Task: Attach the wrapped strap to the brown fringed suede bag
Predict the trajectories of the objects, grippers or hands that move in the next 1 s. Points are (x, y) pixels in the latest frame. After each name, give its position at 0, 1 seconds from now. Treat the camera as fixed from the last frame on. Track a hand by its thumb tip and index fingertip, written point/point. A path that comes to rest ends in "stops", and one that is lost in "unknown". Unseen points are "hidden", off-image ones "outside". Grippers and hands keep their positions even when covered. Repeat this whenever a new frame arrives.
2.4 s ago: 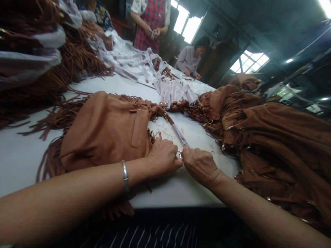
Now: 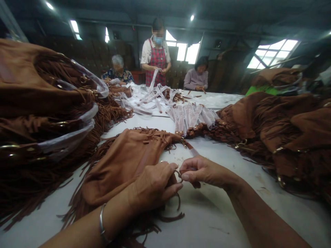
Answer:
right hand: (182, 177)/(184, 179) (185, 166)/(190, 177)

